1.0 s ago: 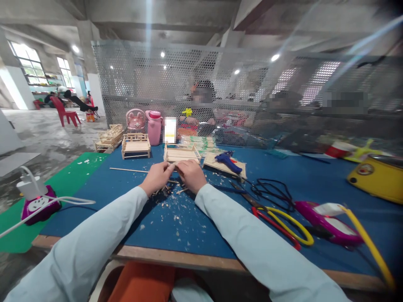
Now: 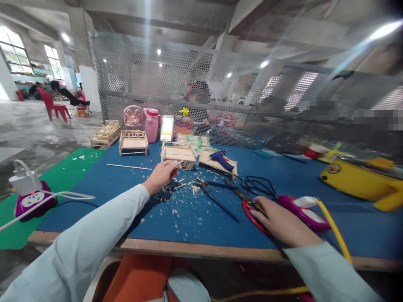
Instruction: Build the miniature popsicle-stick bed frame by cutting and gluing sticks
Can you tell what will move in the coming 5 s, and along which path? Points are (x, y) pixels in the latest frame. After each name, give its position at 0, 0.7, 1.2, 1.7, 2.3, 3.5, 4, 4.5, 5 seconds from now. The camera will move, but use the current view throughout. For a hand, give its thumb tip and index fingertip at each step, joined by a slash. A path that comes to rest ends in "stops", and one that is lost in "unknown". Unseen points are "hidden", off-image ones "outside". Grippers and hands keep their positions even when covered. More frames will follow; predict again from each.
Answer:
red and yellow scissors: (252, 207) (248, 194) (199, 179) (202, 180) (202, 185) (206, 179) (201, 184) (263, 218) (262, 209)
short wooden stick piece: (179, 163) (179, 163) (183, 160) (187, 161) (187, 165) (190, 168) (185, 162) (169, 157) (178, 170)
left hand: (178, 162)/(180, 170) (177, 158)/(180, 166) (181, 156)/(178, 170) (184, 159)/(181, 172) (185, 163)/(181, 176) (187, 164)/(185, 175) (184, 160)/(179, 175) (169, 157)/(166, 166) (177, 167)/(170, 180)
right hand: (252, 208)/(253, 207) (239, 200)/(234, 186) (190, 178)/(182, 176) (193, 179)/(181, 174) (188, 188)/(186, 183) (191, 172)/(190, 172) (185, 181)/(180, 172) (258, 218)/(260, 212) (185, 178)/(182, 173)

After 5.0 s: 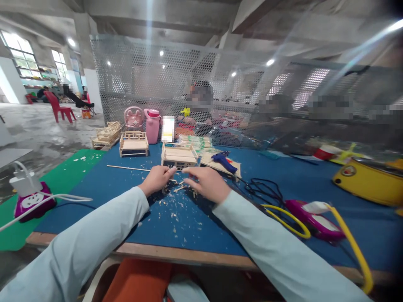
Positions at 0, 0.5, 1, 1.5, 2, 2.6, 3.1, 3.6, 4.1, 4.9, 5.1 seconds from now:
short wooden stick piece: (178, 171) (173, 165) (168, 164) (170, 165) (170, 164) (169, 165) (170, 165) (171, 166) (171, 166) hidden hidden
left hand: (177, 168)/(171, 181) (172, 162)/(169, 176) (161, 165)/(161, 163) (167, 170)/(167, 170) (167, 170)/(168, 167) (167, 170)/(167, 170) (167, 170)/(166, 171) (167, 170)/(168, 168) stops
right hand: (186, 180)/(182, 175) (172, 169)/(173, 172) (172, 166)/(173, 169) (173, 166)/(174, 168) (172, 166)/(174, 168) (173, 166)/(173, 168) (173, 167)/(173, 169) (173, 167)/(173, 168) (176, 168)/(173, 167) (189, 157)/(186, 153) (189, 157)/(186, 152)

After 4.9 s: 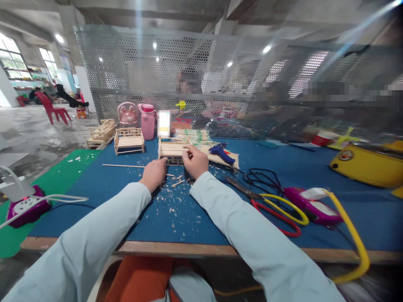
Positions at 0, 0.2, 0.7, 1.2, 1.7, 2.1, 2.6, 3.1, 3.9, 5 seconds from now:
blue hot glue gun: (221, 153) (221, 153) (221, 153) (222, 152) (252, 132) (216, 137) (209, 142) (205, 144) (199, 148) (185, 159)
left hand: (163, 165)/(166, 162) (163, 165)/(165, 161) (150, 158)/(150, 155) (157, 161)/(155, 161) (159, 163)/(157, 164) (162, 162)/(163, 163) (161, 163)/(160, 164) (162, 163)/(159, 166) (163, 160)/(161, 162) (153, 156)/(155, 158)
right hand: (185, 151)/(182, 148) (185, 151)/(183, 147) (230, 144)/(238, 137) (222, 162)/(223, 159) (233, 134)/(241, 132) (208, 143)/(207, 146) (205, 147)/(200, 151) (201, 150)/(198, 154) (195, 153)/(190, 158) (183, 164)/(186, 169)

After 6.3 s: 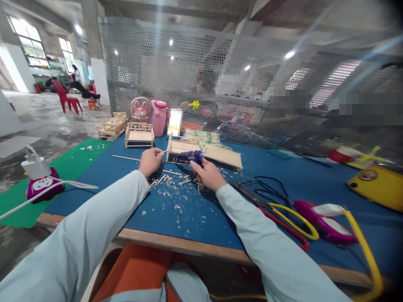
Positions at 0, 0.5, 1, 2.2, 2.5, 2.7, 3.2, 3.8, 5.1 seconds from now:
blue hot glue gun: (193, 157) (192, 157) (196, 158) (218, 155) (240, 147) (238, 151) (224, 153) (223, 152) (229, 156)
short wooden stick piece: (164, 152) (164, 152) (164, 152) (172, 155) (174, 156) hidden hidden hidden (175, 158)
left hand: (162, 154)/(163, 156) (163, 153)/(164, 156) (163, 154)/(164, 156) (167, 156)/(166, 158) (170, 158)/(169, 158) stops
right hand: (191, 161)/(189, 163) (189, 162)/(187, 163) (194, 163)/(193, 162) (212, 163)/(211, 162) (233, 150)/(231, 153) (227, 153)/(228, 153) (222, 156)/(228, 152) (222, 157)/(225, 151) (181, 166)/(177, 157)

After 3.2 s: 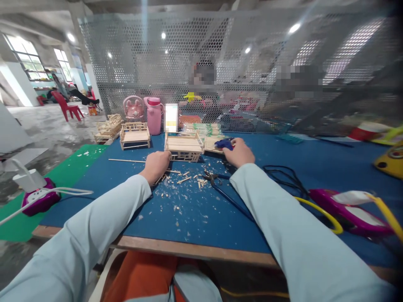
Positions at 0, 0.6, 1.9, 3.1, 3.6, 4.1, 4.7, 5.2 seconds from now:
miniature stick bed frame: (184, 148) (184, 148) (184, 148) (184, 148) (183, 146) (175, 146) (190, 151) (184, 150)
left hand: (167, 157)/(167, 158) (167, 157)/(167, 158) (168, 157)/(167, 158) (169, 153)/(165, 152) (168, 153)/(167, 155) (169, 144)/(169, 146) (188, 164)/(189, 152) (187, 162)/(188, 156)
right hand: (223, 148)/(230, 143) (224, 149)/(227, 142) (180, 163)/(175, 155) (203, 145)/(207, 137) (204, 143)/(204, 147) (192, 159)/(193, 165) (208, 144)/(208, 151) (192, 152)/(185, 148)

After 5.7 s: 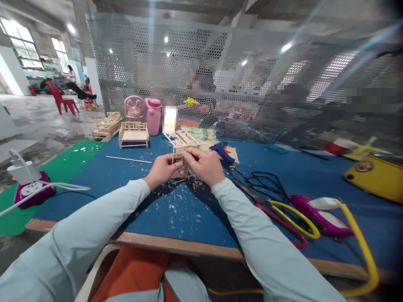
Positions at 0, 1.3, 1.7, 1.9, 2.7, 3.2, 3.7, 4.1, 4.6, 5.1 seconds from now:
dark-handled cutting pliers: hidden hidden (212, 184) (212, 184) (217, 184) (220, 185) (226, 179) (231, 175) stops
left hand: (185, 163)/(187, 160) (184, 164)/(185, 160) (184, 173)/(185, 164) (180, 162)/(179, 158) (172, 149)/(179, 142) (164, 153)/(162, 149) (163, 153)/(161, 151) (153, 154)/(153, 149) (148, 154)/(148, 150) (154, 159)/(154, 155)
right hand: (184, 153)/(183, 158) (190, 159)/(181, 153) (218, 146)/(217, 151) (215, 146)/(216, 147) (199, 164)/(196, 159) (221, 197)/(224, 198) (210, 178)/(214, 178) (206, 174)/(199, 174) (207, 184)/(194, 176) (193, 173)/(200, 183)

